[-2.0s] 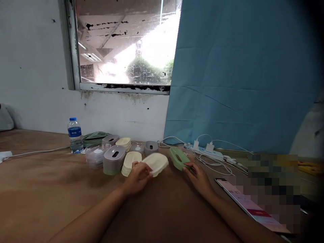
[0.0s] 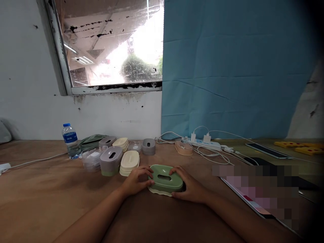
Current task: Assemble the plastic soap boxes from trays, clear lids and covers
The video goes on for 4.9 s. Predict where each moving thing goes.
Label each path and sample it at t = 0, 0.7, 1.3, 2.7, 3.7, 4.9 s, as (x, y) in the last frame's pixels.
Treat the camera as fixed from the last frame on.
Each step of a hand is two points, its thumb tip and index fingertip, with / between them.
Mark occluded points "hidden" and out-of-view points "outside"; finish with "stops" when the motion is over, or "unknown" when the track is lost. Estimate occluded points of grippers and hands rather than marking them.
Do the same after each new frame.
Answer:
green slotted soap tray: (165, 178) (164, 182) (165, 181) (169, 189) stops
cream soap box base: (163, 192) (163, 192) (166, 192) (168, 202) stops
clear lid with round sticker: (135, 146) (135, 146) (139, 145) (163, 174) (169, 177) (173, 188)
left hand: (154, 182)/(154, 180) (148, 163)/(148, 161) (138, 146)/(139, 142) (143, 172)/(137, 170) (152, 187)/(157, 191) (155, 184)/(154, 168)
right hand: (175, 195)/(170, 176) (175, 201)/(167, 177) (175, 202)/(168, 177) (175, 187)/(177, 160) (178, 204)/(179, 158) (187, 211)/(173, 168)

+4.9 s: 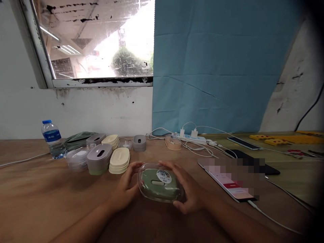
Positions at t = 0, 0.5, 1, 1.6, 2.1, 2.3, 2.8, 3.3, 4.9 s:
green slotted soap tray: (159, 184) (159, 184) (159, 184) (159, 184) (158, 183) (158, 183) (158, 183) (158, 184) (173, 135)
clear lid with round sticker: (161, 182) (154, 191) (156, 181) (156, 178) (157, 178) (157, 177) (157, 177) (157, 178) (173, 132)
left hand: (143, 180)/(143, 164) (145, 182)/(148, 180) (144, 178)/(151, 175) (148, 199)/(150, 170) (148, 201)/(144, 166) stops
right hand: (174, 203)/(162, 163) (173, 202)/(152, 177) (158, 197)/(157, 163) (165, 193)/(156, 169) (169, 200)/(157, 170) (169, 202)/(157, 169) (170, 203)/(156, 170) (169, 203)/(155, 172) (170, 138)/(179, 132)

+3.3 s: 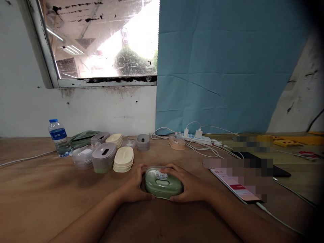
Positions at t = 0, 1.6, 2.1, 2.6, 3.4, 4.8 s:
green slotted soap tray: (163, 184) (177, 135) (177, 136) (176, 135) (178, 137) (178, 137)
clear lid with round sticker: (162, 178) (178, 133) stops
gray slotted soap tray: (143, 139) (143, 139) (143, 139) (143, 139) (149, 137) (154, 176)
cream soap box base: (124, 156) (124, 156) (124, 156) (124, 156) (124, 152) (155, 190)
right hand: (174, 203)/(160, 172) (174, 138)/(183, 132) (170, 140)/(184, 131) (170, 139)/(178, 131) (148, 143)/(150, 140) (168, 193)/(165, 178)

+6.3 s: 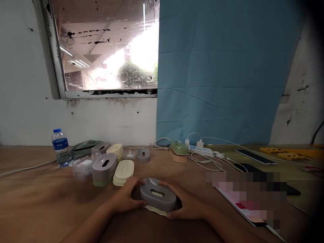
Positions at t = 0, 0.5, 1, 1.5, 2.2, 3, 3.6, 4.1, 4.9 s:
cream soap box base: (157, 210) (155, 213) (155, 214) (153, 217) (157, 217) stops
clear lid with round sticker: (130, 155) (130, 155) (130, 155) (130, 155) (130, 155) (131, 153) (150, 169) (170, 190) (158, 189)
left hand: (144, 206)/(145, 184) (143, 212)/(142, 190) (143, 212)/(141, 190) (141, 214)/(140, 190) (144, 213)/(143, 196) (133, 151)/(134, 147) (134, 173)/(130, 171) (160, 218)/(165, 212) (147, 203)/(143, 175)
right hand: (172, 220)/(160, 184) (171, 224)/(159, 185) (169, 224)/(159, 184) (168, 229)/(157, 185) (173, 226)/(162, 178) (175, 224)/(163, 179) (163, 210)/(167, 170) (163, 212)/(174, 169) (172, 207)/(163, 178)

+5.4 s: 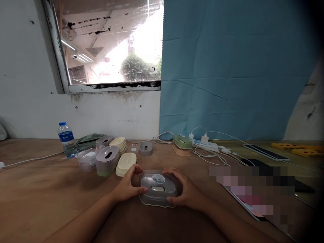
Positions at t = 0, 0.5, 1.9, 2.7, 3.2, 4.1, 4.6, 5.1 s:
gray slotted soap tray: (158, 189) (159, 190) (168, 169) (163, 156) (165, 147) stops
cream soap box base: (157, 205) (158, 205) (165, 178) hidden hidden hidden hidden hidden
clear lid with round sticker: (158, 183) (159, 184) (169, 165) (163, 153) (166, 144) stops
gray slotted soap tray: (146, 148) (146, 148) (146, 148) (146, 148) (146, 148) (148, 143) (168, 156) (157, 171)
cream soap box base: (127, 162) (127, 162) (127, 162) (127, 162) (127, 162) (126, 160) (147, 170) (158, 195)
left hand: (146, 190)/(144, 172) (147, 193)/(146, 176) (140, 170)/(141, 168) (141, 173)/(139, 168) (139, 175)/(141, 171) (129, 172)/(133, 171) (144, 185)/(145, 188) (135, 181)/(139, 184)
right hand: (169, 200)/(164, 175) (172, 212)/(163, 179) (170, 181)/(172, 162) (162, 165)/(164, 154) (166, 154)/(166, 145) (149, 153)/(148, 149) (176, 172)/(176, 167) (173, 182)/(169, 177)

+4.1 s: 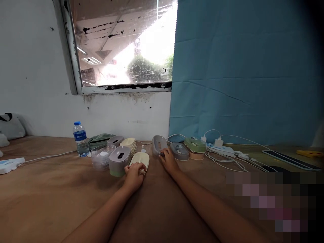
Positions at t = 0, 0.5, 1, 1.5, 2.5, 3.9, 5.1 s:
gray slotted soap tray: (159, 145) (184, 160) (175, 175) (178, 187) (180, 192) (180, 193) (178, 189)
cream soap box base: (139, 161) (164, 174) (181, 200) (181, 200) (182, 208) (181, 211) (180, 206)
left hand: (142, 174)/(146, 173) (159, 188)/(161, 192) (150, 184)/(155, 187) (159, 188)/(162, 175) (163, 207)/(166, 186) (163, 207)/(165, 191) (162, 199)/(165, 186)
right hand: (160, 155)/(159, 152) (193, 176)/(192, 171) (191, 188)/(185, 182) (196, 190)/(192, 188) (196, 220)/(180, 185) (195, 222)/(178, 183) (192, 215)/(178, 181)

